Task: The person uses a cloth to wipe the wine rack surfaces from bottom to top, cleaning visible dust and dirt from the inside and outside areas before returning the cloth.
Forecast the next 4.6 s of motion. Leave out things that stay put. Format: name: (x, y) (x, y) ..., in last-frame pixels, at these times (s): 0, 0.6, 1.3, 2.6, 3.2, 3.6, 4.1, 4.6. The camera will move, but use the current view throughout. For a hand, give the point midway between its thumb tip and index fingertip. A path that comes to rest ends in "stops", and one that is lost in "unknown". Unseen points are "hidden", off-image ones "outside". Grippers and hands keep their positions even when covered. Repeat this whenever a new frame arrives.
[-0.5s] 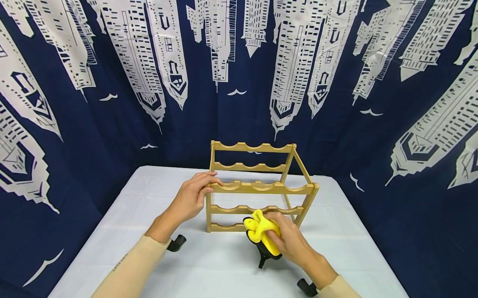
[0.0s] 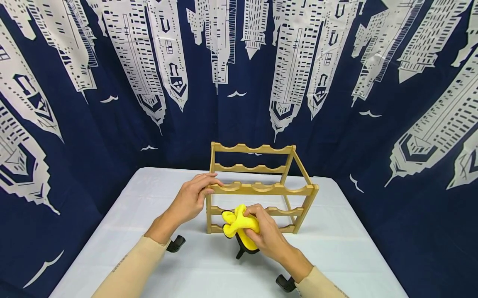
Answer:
yellow cloth with black trim: (242, 227) (220, 217) (213, 219) (261, 217) (287, 217) (296, 214) (285, 215) (238, 206)
left hand: (223, 188) (222, 185) (222, 185) (223, 185) (222, 185) (222, 186) (221, 186) (215, 182)
right hand: (250, 221) (224, 207) (220, 215) (269, 216) (295, 212) (305, 210) (294, 210) (244, 200)

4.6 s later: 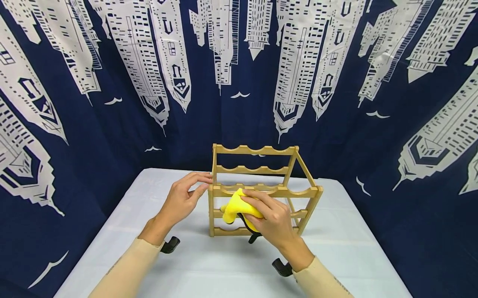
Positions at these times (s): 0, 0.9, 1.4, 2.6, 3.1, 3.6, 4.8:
yellow cloth with black trim: (240, 209) (219, 201) (236, 199) (269, 201) (285, 202) (304, 200) (321, 205)
left hand: (217, 185) (214, 187) (220, 190) (218, 190) (219, 190) (219, 190) (223, 193)
right hand: (246, 203) (230, 196) (244, 196) (279, 197) (292, 193) (315, 196) (326, 192)

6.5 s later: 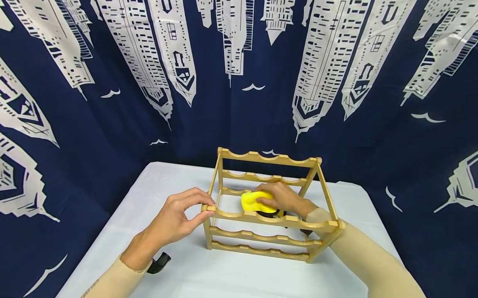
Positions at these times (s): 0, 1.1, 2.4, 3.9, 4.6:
yellow cloth with black trim: (258, 203) (269, 205) (255, 187) (257, 175) (264, 166)
right hand: (261, 196) (277, 206) (263, 186) (266, 180) (273, 166)

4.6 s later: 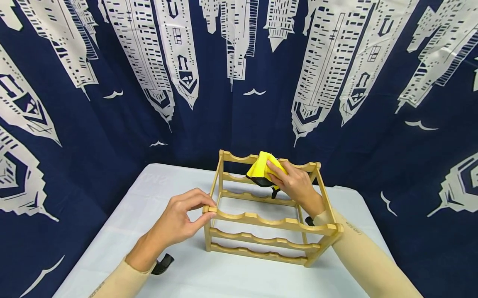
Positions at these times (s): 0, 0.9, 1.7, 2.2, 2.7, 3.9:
yellow cloth with black trim: (264, 169) (291, 190) (320, 208) (334, 218) (336, 218) (331, 230)
wooden wine rack: (268, 209) (267, 210) (269, 213) (267, 212) (264, 210) (244, 207)
left hand: (220, 213) (220, 212) (270, 224) (335, 226) (334, 229) (270, 228)
right hand: (272, 169) (301, 191) (335, 209) (347, 217) (348, 219) (347, 226)

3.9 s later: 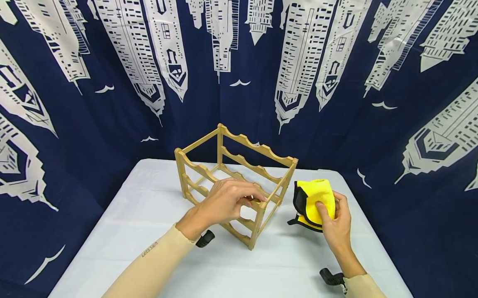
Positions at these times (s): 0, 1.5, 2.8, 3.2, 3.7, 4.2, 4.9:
yellow cloth with black trim: (314, 203) (252, 216) (234, 249) (239, 245) (250, 229) (261, 228) (238, 244)
wooden wine rack: (236, 184) (249, 184) (250, 186) (250, 187) (250, 188) (254, 188) (265, 192)
left hand: (260, 200) (242, 202) (242, 199) (242, 200) (248, 210) (242, 209) (240, 205)
right hand: (327, 198) (263, 207) (246, 249) (249, 243) (256, 223) (268, 224) (244, 239)

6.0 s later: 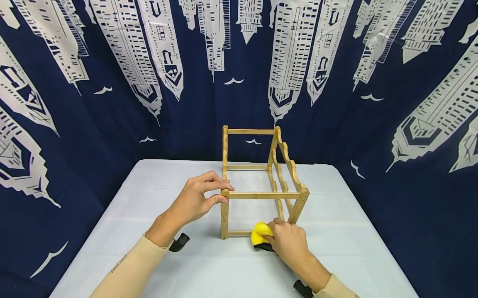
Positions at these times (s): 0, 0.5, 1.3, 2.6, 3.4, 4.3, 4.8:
yellow cloth with black trim: (261, 236) (234, 236) (234, 220) (236, 208) (238, 202) (283, 203) (253, 201)
left hand: (236, 196) (233, 192) (235, 191) (231, 188) (229, 192) stops
right hand: (272, 234) (238, 230) (237, 206) (246, 198) (250, 195) (292, 195) (263, 197)

